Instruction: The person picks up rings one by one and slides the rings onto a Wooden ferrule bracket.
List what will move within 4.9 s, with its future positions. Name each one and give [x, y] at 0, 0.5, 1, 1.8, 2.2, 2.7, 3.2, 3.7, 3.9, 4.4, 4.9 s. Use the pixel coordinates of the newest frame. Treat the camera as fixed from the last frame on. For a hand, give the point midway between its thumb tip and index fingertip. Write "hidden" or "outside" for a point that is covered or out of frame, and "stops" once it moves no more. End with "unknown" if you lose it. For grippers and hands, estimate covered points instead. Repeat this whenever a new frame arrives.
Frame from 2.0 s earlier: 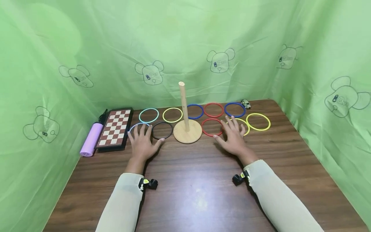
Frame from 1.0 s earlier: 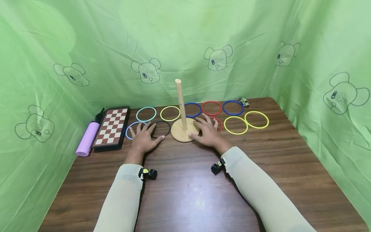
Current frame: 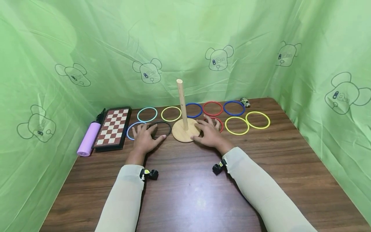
black plastic ring: [161, 130] [160, 127] [158, 122] [155, 114] [154, 101] [155, 87] [161, 79] [171, 89] [174, 95] [179, 109] [182, 120]
left hand: [159, 130] [158, 128] [156, 123] [153, 116] [153, 103] [155, 88] [163, 81] [170, 91] [173, 98] [178, 112] [180, 120]

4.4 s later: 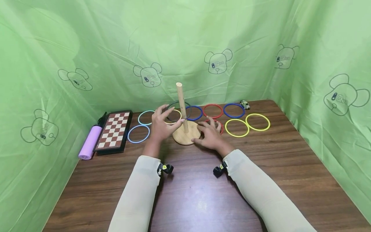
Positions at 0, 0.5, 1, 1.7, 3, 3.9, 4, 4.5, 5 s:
black plastic ring: [179, 111] [182, 122] [184, 126] [186, 130] stops
left hand: [178, 114] [180, 122] [182, 127] [184, 131] [184, 132] [170, 128] [169, 127] [157, 127] [149, 128]

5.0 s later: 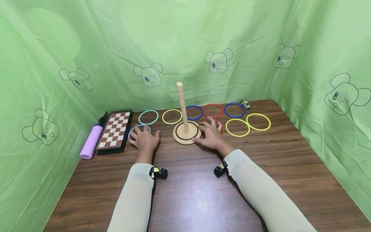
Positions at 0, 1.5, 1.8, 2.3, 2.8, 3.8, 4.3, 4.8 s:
light blue plastic ring: [139, 133] [139, 133] [142, 134] [144, 134] [146, 128] [153, 120] [152, 111] [154, 95]
left hand: [150, 128] [146, 128] [146, 128] [145, 128] [148, 124] [155, 116] [155, 107] [158, 90]

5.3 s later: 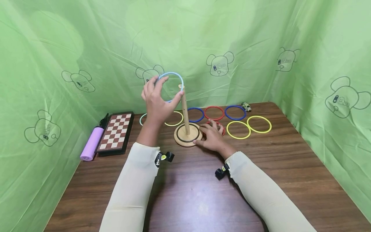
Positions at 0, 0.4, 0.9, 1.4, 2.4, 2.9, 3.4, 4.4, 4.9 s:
light blue plastic ring: [169, 88] [177, 92] [182, 103] [184, 114] [188, 128] [188, 131] stops
left hand: [174, 84] [180, 89] [184, 101] [186, 113] [186, 127] [187, 130] [187, 130] [186, 130] [182, 133]

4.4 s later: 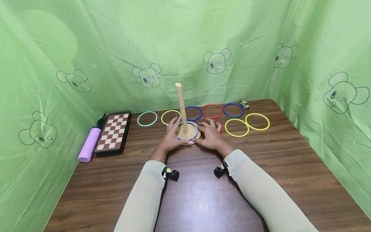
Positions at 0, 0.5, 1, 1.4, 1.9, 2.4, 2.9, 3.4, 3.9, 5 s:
left hand: [184, 129] [180, 132] [178, 130] [165, 125] [157, 122] [153, 120] [151, 119] stops

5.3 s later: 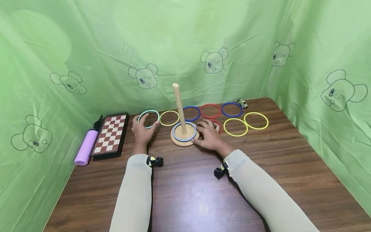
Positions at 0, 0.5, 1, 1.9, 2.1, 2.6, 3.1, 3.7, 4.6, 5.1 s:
mint green plastic ring: [149, 119] [151, 118] [152, 111] [151, 97] [150, 92] [157, 84] [169, 88] [177, 107] [182, 126] [183, 129]
left hand: [151, 118] [153, 117] [156, 111] [155, 98] [155, 92] [160, 84] [171, 89] [178, 108] [182, 126] [183, 129]

